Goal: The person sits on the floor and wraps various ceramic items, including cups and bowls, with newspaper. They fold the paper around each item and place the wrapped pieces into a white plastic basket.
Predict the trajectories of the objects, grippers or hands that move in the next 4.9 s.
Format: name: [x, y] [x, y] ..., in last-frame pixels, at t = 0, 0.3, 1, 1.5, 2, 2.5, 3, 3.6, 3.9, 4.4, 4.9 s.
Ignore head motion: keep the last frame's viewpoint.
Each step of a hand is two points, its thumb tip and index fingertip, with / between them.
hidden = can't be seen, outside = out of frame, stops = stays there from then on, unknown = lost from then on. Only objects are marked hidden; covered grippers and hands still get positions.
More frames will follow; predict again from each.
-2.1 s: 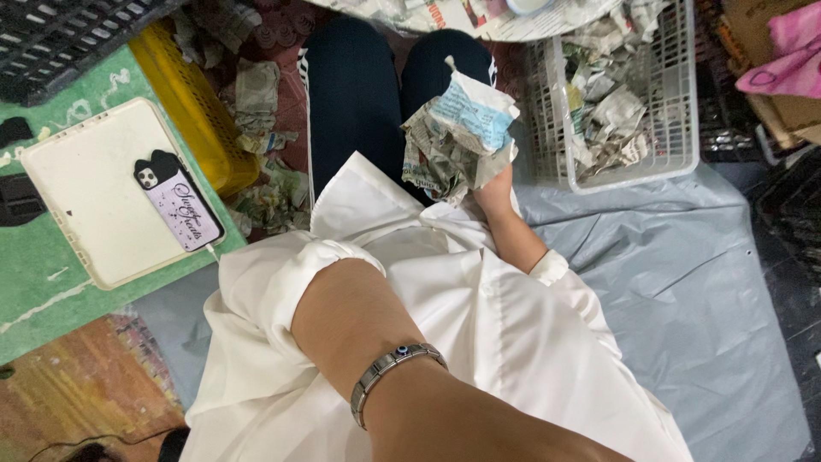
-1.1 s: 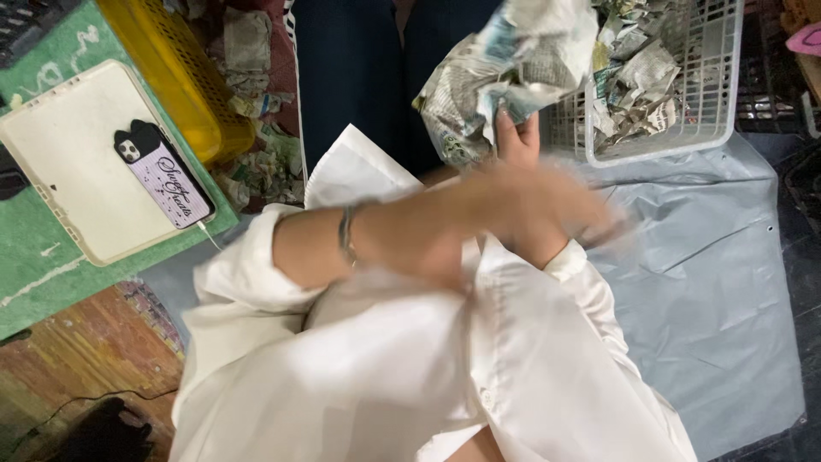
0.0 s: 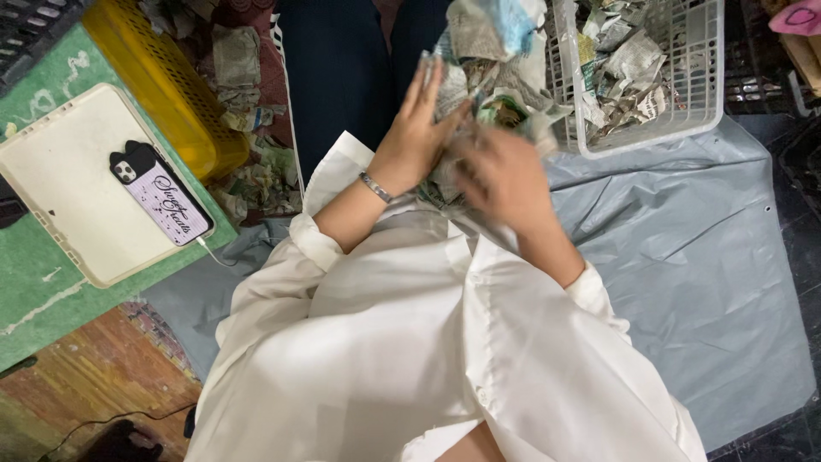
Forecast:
newspaper sheet with blue patch: [485, 96] [474, 109] [471, 104] [473, 131] [484, 131] [487, 127] [479, 108] [465, 107] [466, 104] [462, 96] [449, 95]
left hand: [451, 129]/[475, 101] [391, 100]/[398, 73] [454, 147]/[428, 69] [417, 115]/[422, 67] [433, 147]/[405, 71] [429, 97]/[420, 68] [491, 170]/[512, 125] [487, 137]/[482, 72] [483, 132]/[471, 75] [491, 151]/[500, 97] [494, 153]/[490, 86]
right hand: [462, 180]/[462, 148] [492, 140]/[540, 81] [478, 162]/[498, 99] [519, 142]/[590, 107] [548, 128]/[606, 96] [567, 110]/[623, 72] [544, 106]/[596, 68] [541, 98]/[587, 75] [530, 103]/[592, 77] [525, 141]/[547, 134] [495, 83]/[498, 51]

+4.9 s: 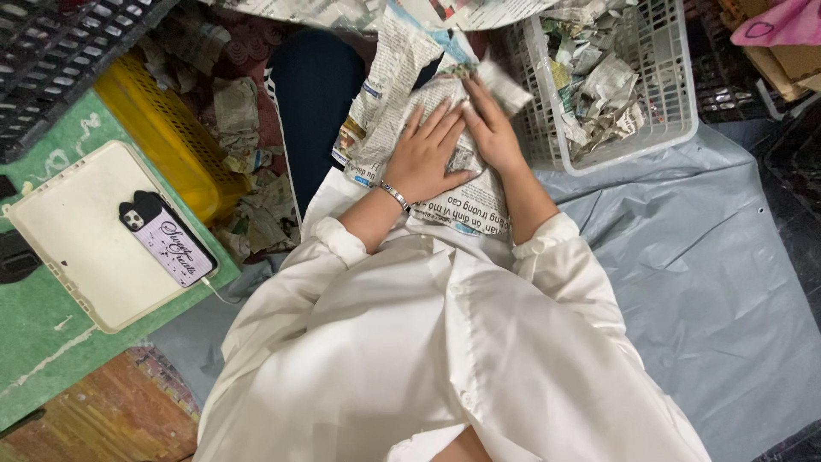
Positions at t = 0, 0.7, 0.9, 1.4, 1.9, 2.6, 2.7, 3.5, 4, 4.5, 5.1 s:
newspaper sheet with blue patch: [426, 126] [429, 133] [427, 129] [435, 129] [441, 133] [420, 126] [429, 123] [442, 123] [448, 120] [457, 112] [443, 121]
left hand: [472, 176]/[462, 115] [459, 180]/[448, 110] [458, 176]/[449, 102] [460, 170]/[447, 99] [460, 168]/[445, 97] [449, 156]/[448, 117] [445, 149]/[449, 120] [447, 170]/[467, 129] [447, 174]/[472, 134] [428, 171]/[458, 123] [407, 151]/[465, 102]
right hand: [468, 111]/[468, 83] [462, 87]/[463, 57] [479, 95]/[472, 79] [509, 140]/[488, 141] [527, 155]/[516, 153] [505, 154]/[506, 137] [497, 163]/[505, 136] [445, 194]/[443, 150] [549, 103]/[592, 43] [547, 137]/[564, 83] [547, 135]/[510, 118]

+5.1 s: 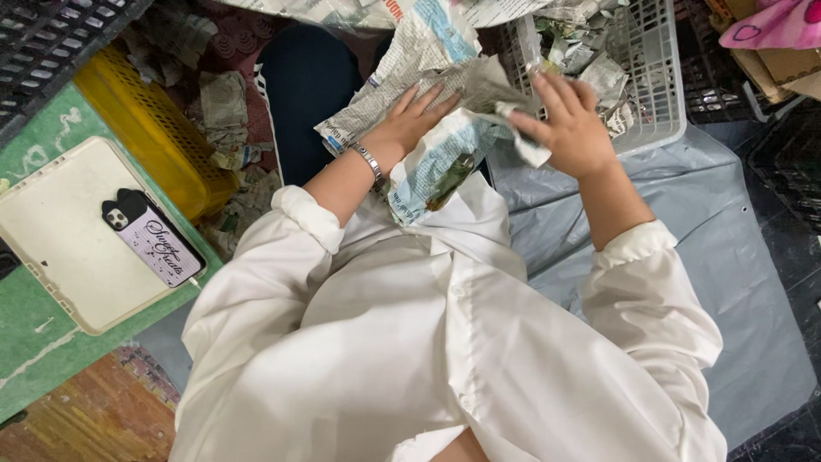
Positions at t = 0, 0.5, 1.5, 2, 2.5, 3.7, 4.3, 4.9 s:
newspaper sheet with blue patch: [434, 115] [425, 128] [425, 160] [422, 164] [418, 162] [425, 166] [423, 167] [416, 153]
left hand: [397, 146]/[455, 96] [418, 154]/[439, 115] [375, 237]/[383, 209] [343, 238]/[381, 228] [359, 216]/[359, 214] [374, 186]/[352, 166] [412, 193]/[388, 137] [411, 183]/[387, 135]
right hand: [538, 130]/[500, 112] [520, 147]/[506, 118] [509, 190]/[504, 157] [523, 169]/[499, 157] [515, 183]/[521, 182] [505, 157]/[514, 182] [508, 127]/[518, 152] [428, 192]/[418, 158]

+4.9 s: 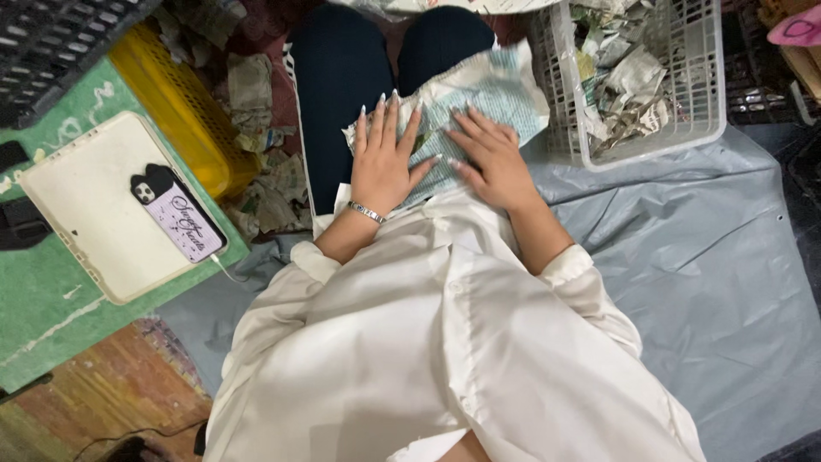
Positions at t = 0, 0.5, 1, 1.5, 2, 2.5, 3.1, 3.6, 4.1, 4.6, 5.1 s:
newspaper sheet with blue patch: [446, 126] [443, 131] [466, 109] [518, 94] [453, 129] [454, 122] [452, 122] [455, 119] [447, 128] [453, 139] [462, 137]
left hand: [438, 157]/[418, 105] [434, 161]/[422, 114] [447, 154]/[439, 107] [480, 181]/[478, 121] [470, 160]/[471, 117] [422, 139]/[423, 109] [474, 162]/[487, 126] [460, 152]/[454, 108] [479, 178]/[480, 121] [460, 191]/[467, 125] [427, 231]/[437, 175]
right hand: [455, 166]/[448, 130] [519, 144]/[511, 141] [477, 164]/[481, 147] [539, 127]/[534, 123] [490, 166]/[468, 154] [491, 164]/[469, 147] [502, 169]/[502, 117] [494, 164]/[497, 117] [479, 198]/[487, 137] [508, 152]/[473, 136] [497, 173]/[491, 152]

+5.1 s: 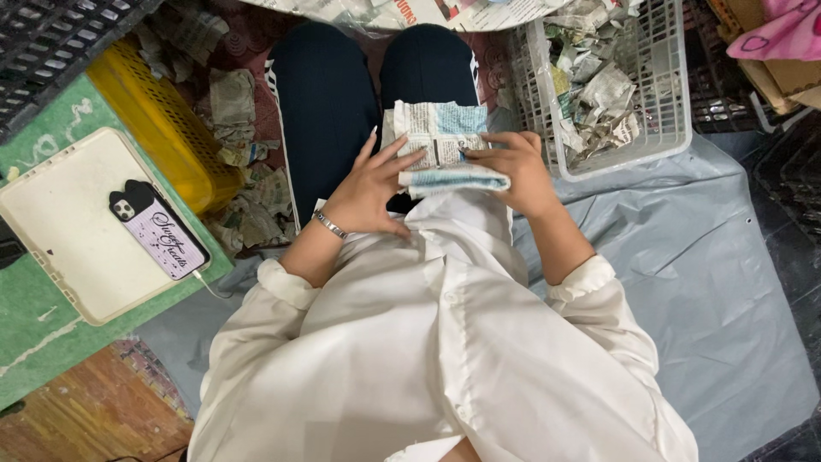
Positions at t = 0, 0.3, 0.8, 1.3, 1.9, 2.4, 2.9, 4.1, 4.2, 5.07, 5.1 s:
newspaper sheet with blue patch: [441, 148] [448, 133] [446, 131] [471, 121] [459, 149] [456, 147] [458, 152] [437, 156] [436, 162] [446, 190] [446, 189]
left hand: [410, 239]/[419, 184] [417, 137]/[407, 156] [456, 164]/[445, 131] [446, 149]/[442, 121] [439, 157]/[425, 111] [422, 150]/[423, 120] [408, 162]/[433, 157] [408, 164]/[403, 155] [408, 166]/[398, 146] [440, 215]/[438, 183] [438, 214]/[435, 188]
right hand: [477, 181]/[470, 162] [479, 131]/[481, 130] [477, 117]/[490, 115] [515, 117]/[513, 108] [510, 118]/[500, 108] [492, 143]/[486, 122] [486, 162]/[494, 142] [461, 158]/[484, 146] [460, 162]/[483, 150] [471, 193]/[464, 172] [467, 192]/[464, 169]

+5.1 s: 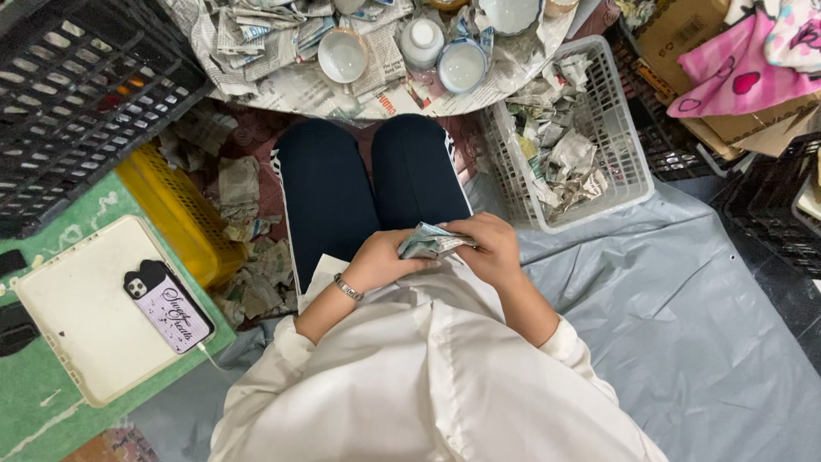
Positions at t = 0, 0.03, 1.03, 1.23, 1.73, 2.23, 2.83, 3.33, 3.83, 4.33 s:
newspaper sheet with blue patch: [432, 241] [432, 241] [427, 252] [420, 252] [419, 219] [414, 229] [406, 249] stops
left hand: [430, 264]/[426, 235] [428, 263]/[424, 240] [398, 239]/[417, 242] [405, 244]/[414, 233] [415, 221]/[408, 211] [410, 229]/[391, 204] [406, 228]/[396, 235] [399, 236]/[400, 224] [399, 228]/[394, 236] [394, 227]/[392, 236]
right hand: [454, 242]/[446, 225] [451, 242]/[446, 222] [439, 244]/[430, 241] [437, 242]/[427, 245] [428, 227]/[428, 194] [428, 233]/[425, 221] [413, 246]/[412, 234] [415, 252]/[416, 245] stops

